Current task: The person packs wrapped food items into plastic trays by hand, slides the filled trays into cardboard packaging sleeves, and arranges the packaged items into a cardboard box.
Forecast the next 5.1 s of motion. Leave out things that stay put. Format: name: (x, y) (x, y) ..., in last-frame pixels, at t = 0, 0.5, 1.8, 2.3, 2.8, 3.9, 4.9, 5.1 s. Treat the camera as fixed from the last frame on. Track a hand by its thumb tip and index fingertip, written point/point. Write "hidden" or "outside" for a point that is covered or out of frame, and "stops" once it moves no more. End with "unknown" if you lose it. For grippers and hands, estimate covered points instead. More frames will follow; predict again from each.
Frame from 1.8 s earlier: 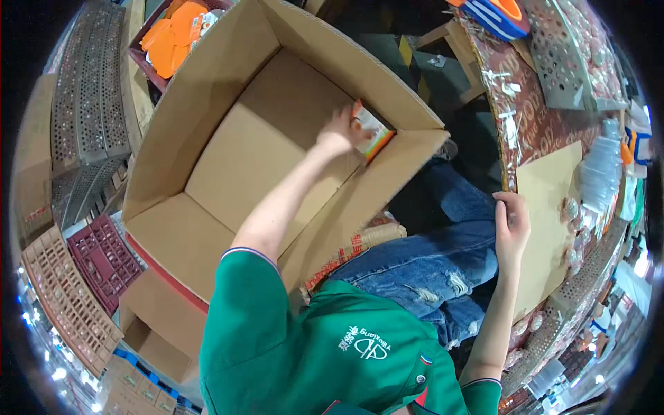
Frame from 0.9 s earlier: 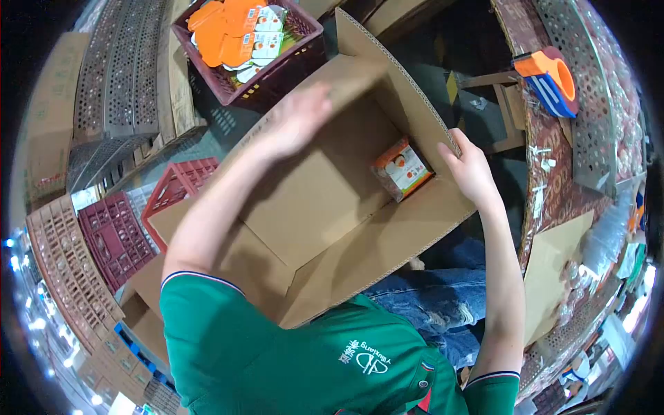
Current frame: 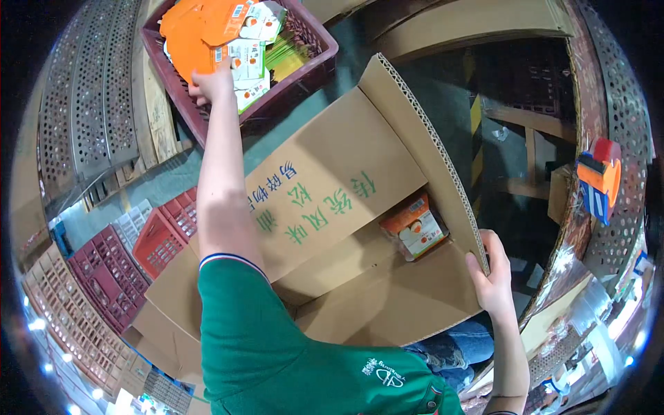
large open cardboard box: (348, 233) (340, 235) (336, 228) (336, 228) (336, 229) (371, 285) stops
stack of orange and white sleeves: (218, 44) (217, 43) (211, 38) (219, 32) (244, 28) (563, 311) (562, 293) (562, 289)
orange and white sleeve: hidden hidden hidden hidden hidden (573, 368) (523, 358) (526, 355)
left hand: (234, 59)/(194, 74) (211, 59)/(200, 58) (204, 56)/(204, 51) (203, 52)/(205, 45) (220, 46)/(219, 35) (551, 388)/(582, 338) (549, 347)/(552, 334) (537, 351)/(542, 333)
right hand: (469, 258)/(472, 239) (470, 257)/(472, 240) (471, 258)/(471, 239) (470, 258)/(471, 239) (470, 258)/(472, 240) (574, 394)/(580, 367) (520, 365)/(521, 361) (523, 366)/(525, 360)

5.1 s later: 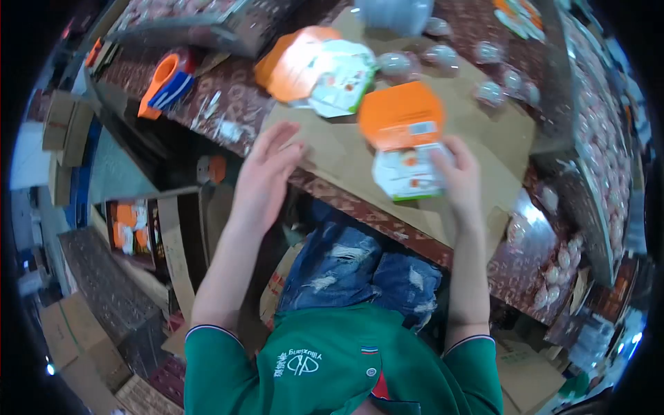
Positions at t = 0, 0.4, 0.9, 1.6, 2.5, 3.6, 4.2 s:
large open cardboard box: (202, 254) (210, 257) (186, 226) stops
orange and white sleeve: (406, 140) (381, 103) (395, 130) (403, 151) (394, 144) (398, 147) (346, 127)
left hand: (280, 142)/(281, 126) (200, 187)/(199, 189) unknown
right hand: (437, 151)/(434, 144) (383, 105)/(385, 97) (377, 123)/(387, 110) (381, 134)/(396, 118) (374, 128)/(385, 115) (378, 131)/(390, 117) (342, 109)/(345, 95)

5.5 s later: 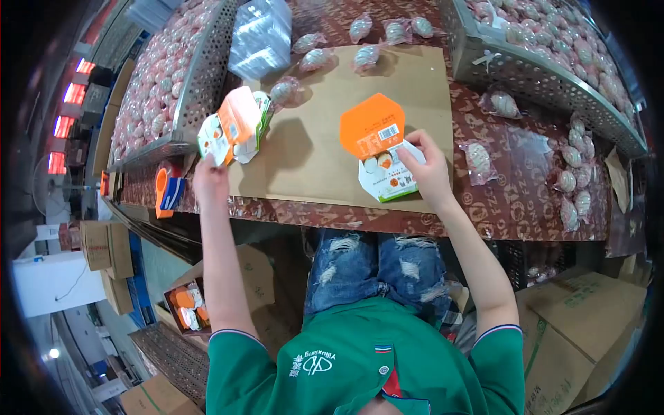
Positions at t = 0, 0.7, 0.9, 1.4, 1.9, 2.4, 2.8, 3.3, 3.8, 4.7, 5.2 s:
orange and white sleeve: (381, 145) (309, 136) (236, 137) (242, 142) stops
wrapped egg: (284, 92) (284, 92) (284, 92) (287, 93) (386, 119) (386, 119) (386, 119) (386, 119) (371, 136) (463, 152) (463, 152)
wrapped egg: (314, 60) (314, 60) (314, 60) (314, 60) (322, 55) (429, 106) stops
wrapped egg: (308, 43) (308, 43) (308, 43) (308, 43) (308, 43) (307, 41) (341, 63) (372, 85) (372, 85) (416, 104) (430, 119)
wrapped egg: (365, 57) (365, 57) (365, 57) (365, 57) (365, 57) (365, 57) (365, 57) (421, 75) (463, 103) stops
wrapped egg: (360, 28) (360, 28) (360, 28) (360, 28) (360, 28) (360, 28) (361, 27) (379, 45) (397, 65) stops
wrapped egg: (396, 32) (396, 32) (396, 32) (396, 32) (396, 32) (396, 32) (396, 32) (419, 52) (441, 78) stops
left hand: (208, 155)/(210, 148) (294, 152)/(281, 130) (219, 152)/(203, 140) (313, 94)/(301, 75) (336, 65)/(314, 48) (354, 47)/(340, 36) (354, 31)/(345, 30) (418, 45)/(415, 36) (352, 118)/(343, 96) (265, 60)/(266, 42) (259, 43)/(266, 35)
right hand: (398, 151)/(401, 148) (403, 154)/(402, 152) (391, 161)/(391, 160) (390, 163)/(390, 162) (391, 161)/(391, 160) (390, 163)/(392, 159) (392, 161)/(394, 155) (392, 161)/(395, 155) (393, 166)/(394, 162) (399, 115)/(397, 102) (408, 116)/(414, 94)

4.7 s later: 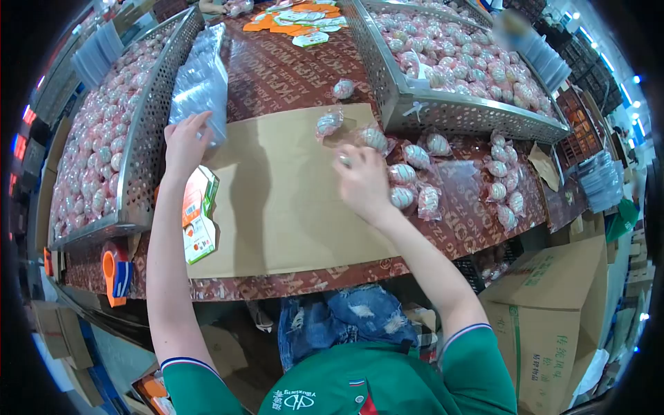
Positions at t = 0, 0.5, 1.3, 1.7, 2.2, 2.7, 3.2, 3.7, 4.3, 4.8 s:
wrapped egg: (348, 159) (362, 171) (365, 173) (364, 175) (360, 175) (358, 172) (346, 131) (347, 146) (285, 207) (273, 219)
wrapped egg: (329, 123) (329, 123) (329, 123) (329, 123) (329, 123) (329, 123) (329, 123) (338, 130) (260, 194) (258, 201)
clear plastic clamshell tray: hidden hidden hidden hidden hidden (246, 120) (297, 201) (274, 196) (279, 195) (279, 205)
left hand: (209, 131)/(209, 111) (204, 113)/(211, 104) (215, 122)/(207, 120) (209, 114)/(202, 118) (216, 113)/(200, 111) (278, 188)/(269, 187) (291, 214)/(273, 184) (272, 218)/(266, 194) (281, 224)/(242, 183) (264, 233)/(255, 216)
right hand: (343, 176)/(340, 165) (350, 175)/(354, 154) (347, 178)/(354, 157) (348, 177)/(355, 157) (348, 178)/(356, 158) (348, 177)/(356, 158) (331, 153)/(339, 138) (342, 172)/(329, 145) (272, 242)/(253, 215) (271, 247)/(248, 214)

